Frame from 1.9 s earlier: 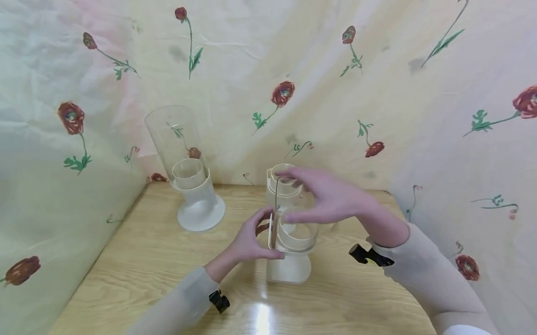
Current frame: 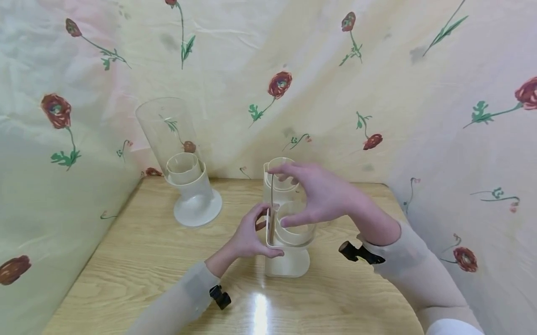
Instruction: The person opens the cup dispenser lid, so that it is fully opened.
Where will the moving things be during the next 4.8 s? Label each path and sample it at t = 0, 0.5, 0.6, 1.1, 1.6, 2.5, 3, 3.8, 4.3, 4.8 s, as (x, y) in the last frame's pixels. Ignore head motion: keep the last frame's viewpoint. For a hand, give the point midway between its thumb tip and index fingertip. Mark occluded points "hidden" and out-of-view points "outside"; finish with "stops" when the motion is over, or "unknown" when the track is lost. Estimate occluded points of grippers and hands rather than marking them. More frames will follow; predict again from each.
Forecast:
right hand: (283, 197) (307, 195) (309, 200) (308, 204) (309, 196) (306, 198) (282, 200) stops

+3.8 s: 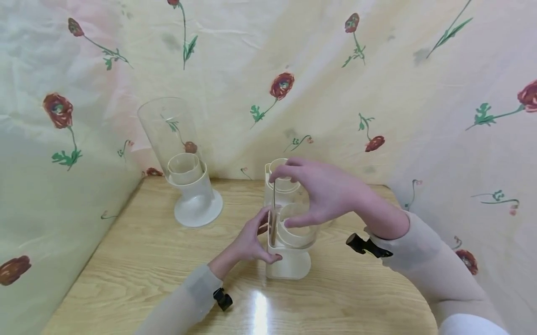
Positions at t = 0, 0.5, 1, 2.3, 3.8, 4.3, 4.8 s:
small white dispenser base: (290, 246) (290, 245) (290, 245) (284, 246) (262, 246) (253, 240) (244, 224)
clear flat-sided dispenser cover: (298, 205) (298, 203) (298, 201) (343, 173) (360, 182) (365, 181) (377, 182)
left hand: (289, 232) (289, 233) (289, 233) (276, 236) (257, 222) (254, 218) (244, 209)
right hand: (287, 203) (289, 204) (289, 202) (339, 138) (361, 154) (368, 154) (382, 154)

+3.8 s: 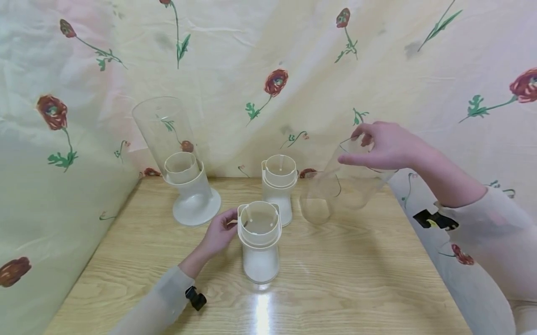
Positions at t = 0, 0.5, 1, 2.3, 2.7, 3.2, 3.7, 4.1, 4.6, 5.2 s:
small white dispenser base: (260, 242) (254, 236) (246, 220) (241, 199) (240, 193) (238, 190) (238, 189) (239, 188) (241, 189) (247, 202)
clear flat-sided dispenser cover: (354, 176) (362, 174) (374, 176) (362, 196) (357, 196) (356, 195) (355, 195) (353, 195) (354, 195) (362, 198)
left hand: (255, 219) (252, 215) (241, 207) (234, 191) (235, 184) (236, 181) (236, 179) (236, 178) (237, 178) (232, 180)
right hand: (355, 148) (362, 148) (376, 149) (368, 168) (364, 173) (362, 171) (362, 170) (359, 171) (359, 172) (360, 161)

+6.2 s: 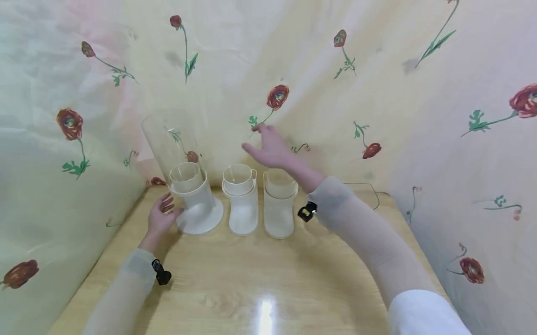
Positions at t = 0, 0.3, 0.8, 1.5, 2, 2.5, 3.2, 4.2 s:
large round white dispenser base: (196, 200) (196, 200) (194, 209) (193, 217) (198, 247) (232, 256) (278, 268) (282, 266)
large clear cylindrical dispenser cover: (174, 151) (174, 151) (172, 155) (172, 157) (187, 172) (234, 190) (289, 204) (290, 207)
left hand: (184, 201) (184, 198) (185, 194) (183, 202) (191, 221) unknown
right hand: (256, 137) (218, 145) (192, 150) (191, 151) (212, 166) (257, 192) (310, 205) (312, 212)

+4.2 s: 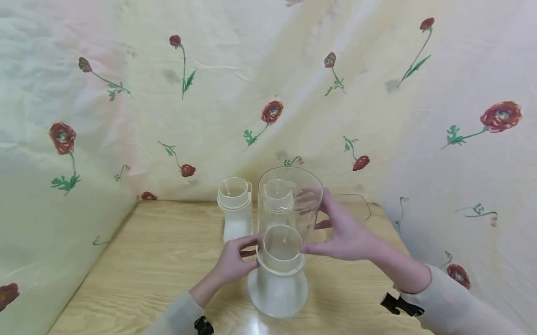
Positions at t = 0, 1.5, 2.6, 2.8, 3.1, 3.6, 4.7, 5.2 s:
right hand: (308, 217) (306, 234) (305, 229) (305, 231) (310, 235) (307, 235) (305, 234) (304, 221)

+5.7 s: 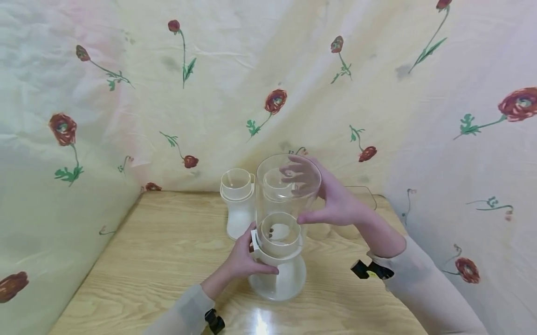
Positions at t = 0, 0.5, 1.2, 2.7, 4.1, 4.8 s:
right hand: (300, 188) (298, 175) (284, 173) (283, 181) (298, 207) (284, 183)

